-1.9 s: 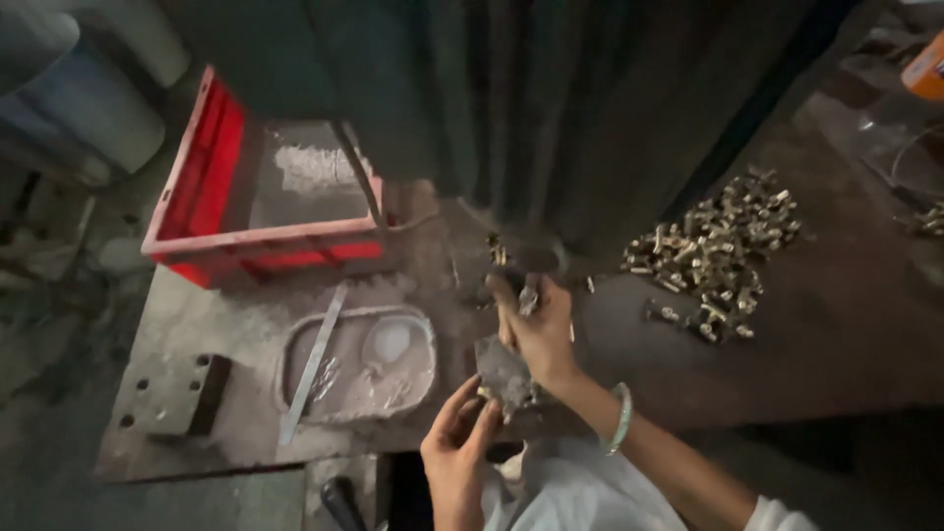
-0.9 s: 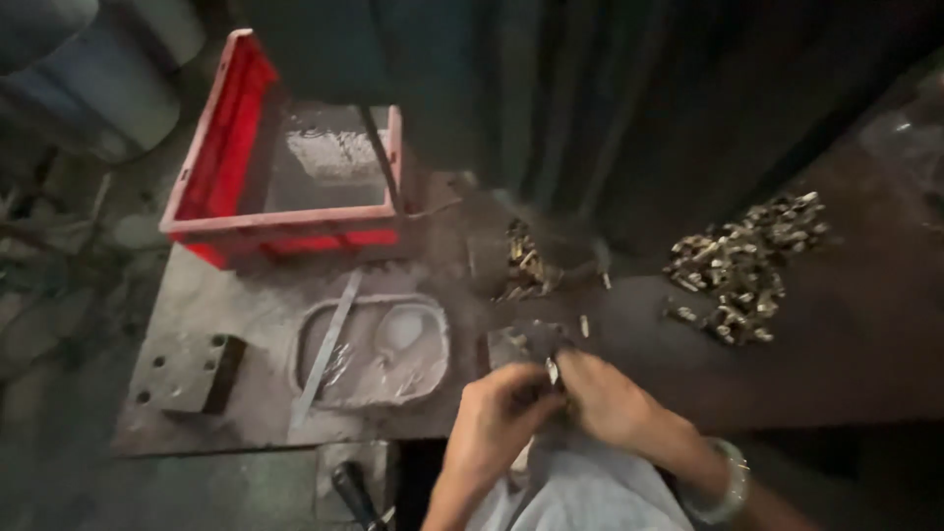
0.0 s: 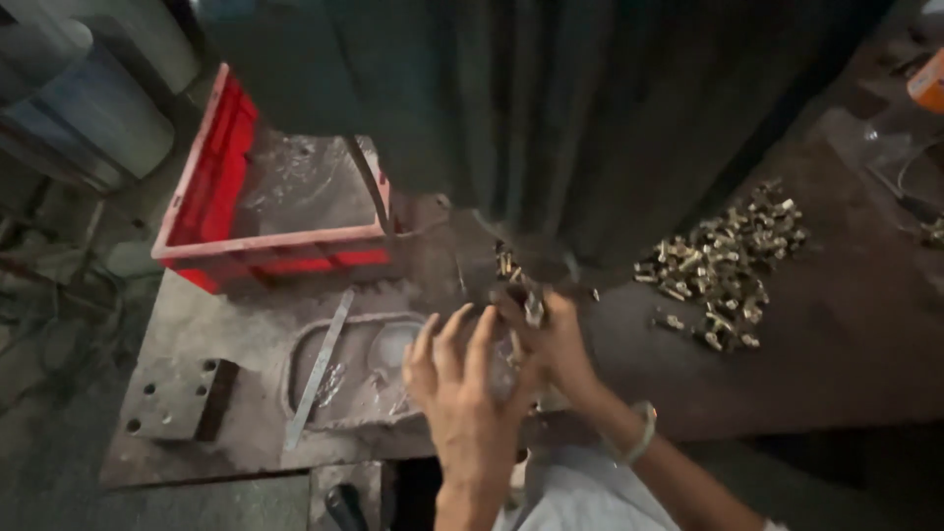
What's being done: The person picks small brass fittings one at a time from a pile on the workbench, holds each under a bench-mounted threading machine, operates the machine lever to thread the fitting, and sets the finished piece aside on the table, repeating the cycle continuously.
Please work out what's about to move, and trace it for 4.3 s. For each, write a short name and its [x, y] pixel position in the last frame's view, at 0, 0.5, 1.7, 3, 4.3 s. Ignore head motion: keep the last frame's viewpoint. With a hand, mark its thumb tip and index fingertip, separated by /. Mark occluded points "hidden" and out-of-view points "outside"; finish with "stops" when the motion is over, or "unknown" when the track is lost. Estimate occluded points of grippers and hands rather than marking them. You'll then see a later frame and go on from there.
brass tap fitting: [533, 305] [539, 294] [553, 298] [526, 306] [533, 304]
left hand: [531, 359]/[491, 310] [640, 390]/[651, 363] [544, 383]/[548, 352] [424, 374]/[425, 363] [514, 362]/[514, 352]
right hand: [499, 314]/[507, 308] [500, 279]/[514, 291] [495, 316]/[520, 325] [493, 291]/[502, 305] [497, 291]/[507, 300]

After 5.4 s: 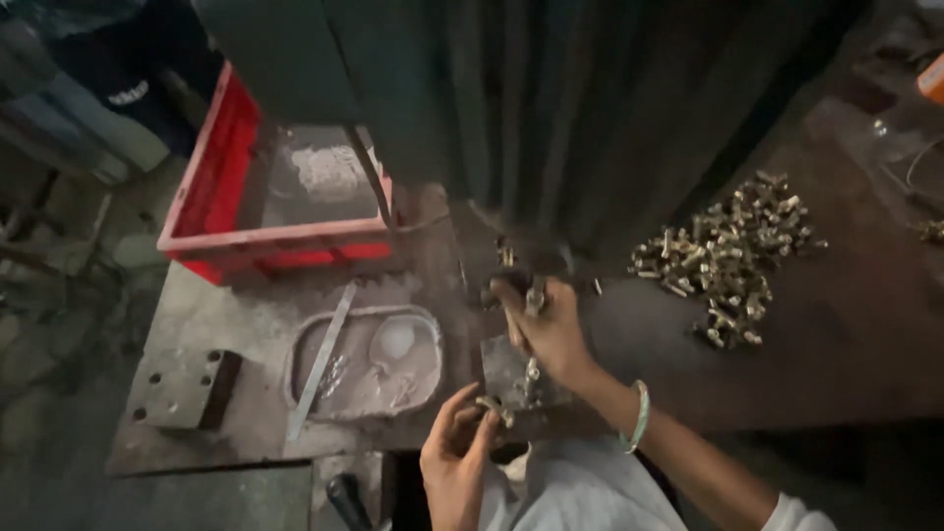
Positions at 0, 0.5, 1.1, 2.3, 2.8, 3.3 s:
Fanta plastic bottle: [932, 80] [932, 80] [932, 80] [932, 80] [932, 80] outside
dark handheld fitting holder: [509, 286] [511, 285] [508, 292] [791, 328] hidden hidden
brass tap fitting: [496, 409] [498, 417] [498, 359] [511, 312] stops
left hand: [492, 418]/[477, 388] [495, 426]/[480, 396] [492, 382]/[471, 351] [526, 414]/[517, 376] [586, 405]/[544, 326] [545, 382]/[546, 365]
right hand: [497, 288]/[516, 327] [497, 290]/[509, 322] [495, 306]/[508, 328] [756, 350]/[779, 340] outside outside

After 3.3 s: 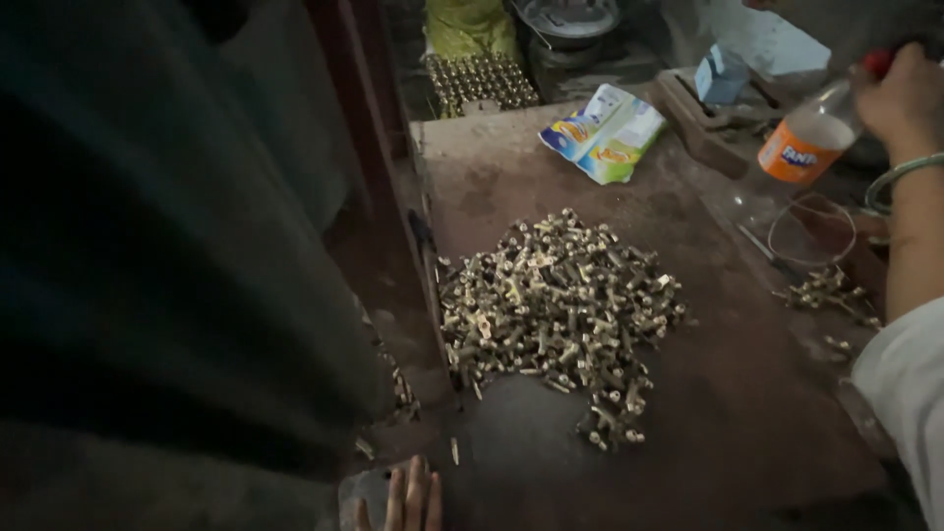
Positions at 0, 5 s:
left hand: [433, 491]/[431, 473] outside
right hand: [860, 74]/[900, 72] [362, 466]/[350, 449]

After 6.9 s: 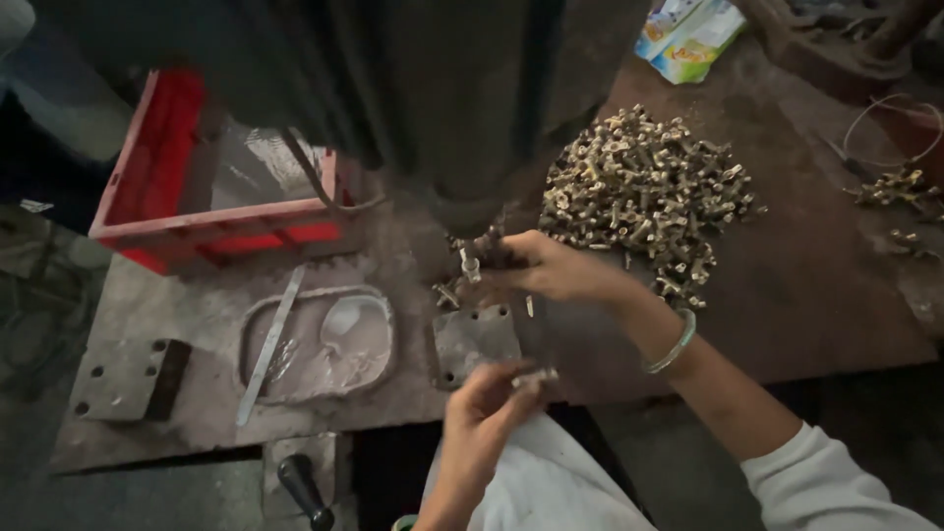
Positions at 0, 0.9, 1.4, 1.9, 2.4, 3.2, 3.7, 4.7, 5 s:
brass tap fitting: [445, 294] [445, 294] [445, 294] [445, 294] [445, 294] [453, 333] [459, 364] [450, 322] [464, 326]
brass tap fitting: [469, 264] [467, 265] [462, 273] [471, 269] [470, 270] [475, 267] [469, 268] [482, 307] hidden
brass tap fitting: [534, 379] [466, 356] stops
small brass pin: hidden hidden [345, 362] [383, 357] [439, 391] hidden hidden hidden hidden
left hand: [530, 387]/[532, 368] [552, 339]/[550, 329] [347, 365]/[346, 359] [373, 375]/[374, 362] [453, 389]/[446, 376] [445, 302]/[458, 282] [449, 372]/[457, 355] [441, 339]/[436, 308] [420, 418]/[426, 401]
right hand: [484, 281]/[464, 274] [485, 288]/[473, 282] [466, 294]/[454, 284] [472, 292]/[460, 282] [471, 287]/[460, 284] [480, 285]/[469, 278] [476, 281]/[464, 277] [494, 328]/[491, 314] [521, 414]/[532, 392]

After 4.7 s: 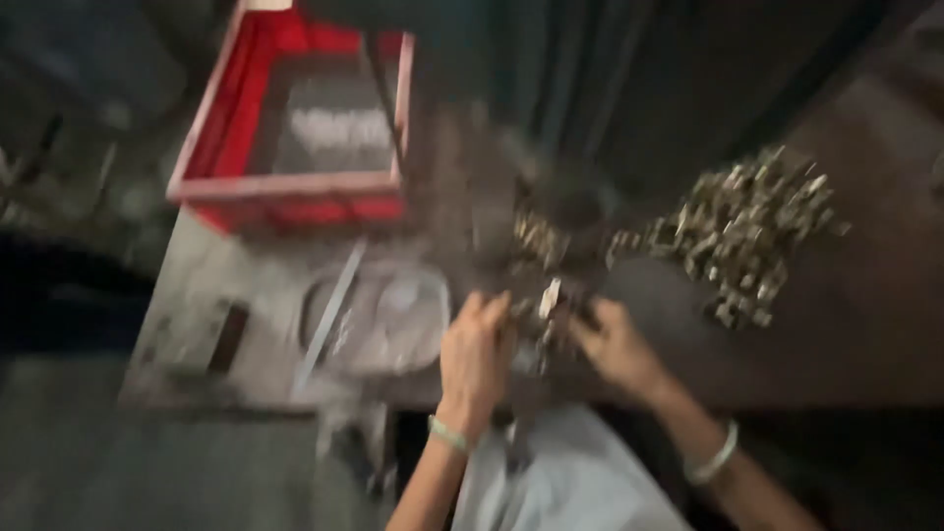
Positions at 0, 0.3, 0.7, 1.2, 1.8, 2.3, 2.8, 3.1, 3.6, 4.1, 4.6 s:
brass tap fitting: [543, 344] [543, 344] [542, 326] [550, 281] [553, 266] [553, 259] [557, 264] [555, 263] [559, 263] stops
brass tap fitting: hidden hidden hidden hidden hidden [541, 311] [551, 342] stops
small brass pin: hidden hidden hidden hidden hidden hidden hidden hidden hidden [438, 334] [522, 365]
left hand: [515, 327]/[511, 296] [490, 404]/[495, 387] [525, 347]/[521, 310] [542, 314]/[533, 290] [720, 250]/[702, 239] [560, 344]/[557, 311] [616, 273]/[617, 265] [591, 325]/[588, 311] [487, 399]/[482, 384] [431, 338]/[433, 329] [517, 382]/[512, 371]
right hand: [562, 322]/[557, 307] [582, 412]/[594, 391] [565, 344]/[564, 318] [565, 289]/[553, 286] [562, 279]/[548, 277] [559, 278]/[549, 278] [558, 275]/[566, 264] [566, 278]/[556, 271] [562, 283]/[548, 277] stops

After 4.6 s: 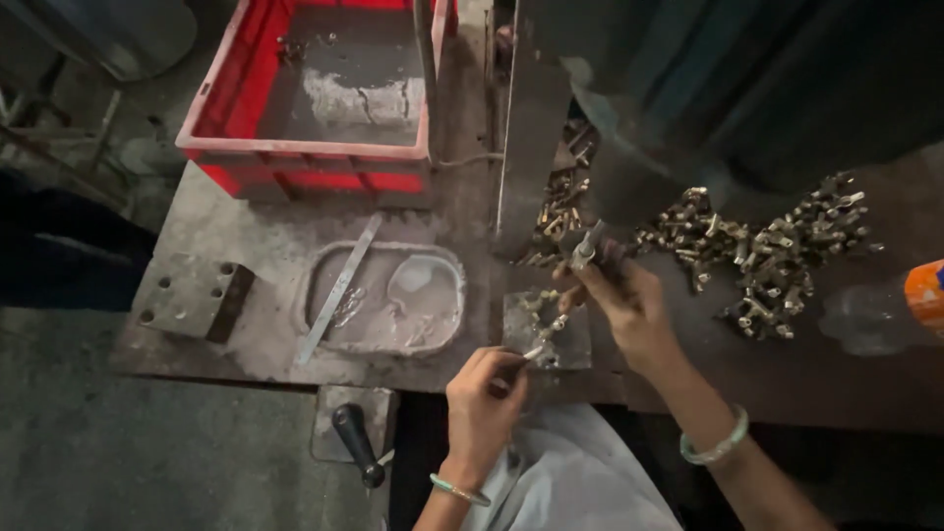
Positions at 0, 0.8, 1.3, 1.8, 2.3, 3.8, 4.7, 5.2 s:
brass tap fitting: [537, 305] [548, 302] [542, 332] [545, 365] [542, 368] hidden hidden hidden
brass tap fitting: [550, 333] [550, 333] [550, 333] [550, 333] [550, 333] [580, 273] [580, 261] [583, 249]
left hand: [524, 371]/[520, 359] [557, 351]/[555, 309] [551, 343]/[537, 320] [546, 376]/[530, 348] [538, 374]/[524, 345] [586, 304]/[580, 265] [711, 287]/[700, 287] [634, 396]/[642, 374]
right hand: [582, 274]/[568, 265] [582, 271]/[568, 265] [587, 269]/[572, 259] [586, 267]/[571, 258] [586, 271]/[571, 261] [587, 302]/[580, 275] [589, 273]/[573, 260] [599, 272]/[579, 261]

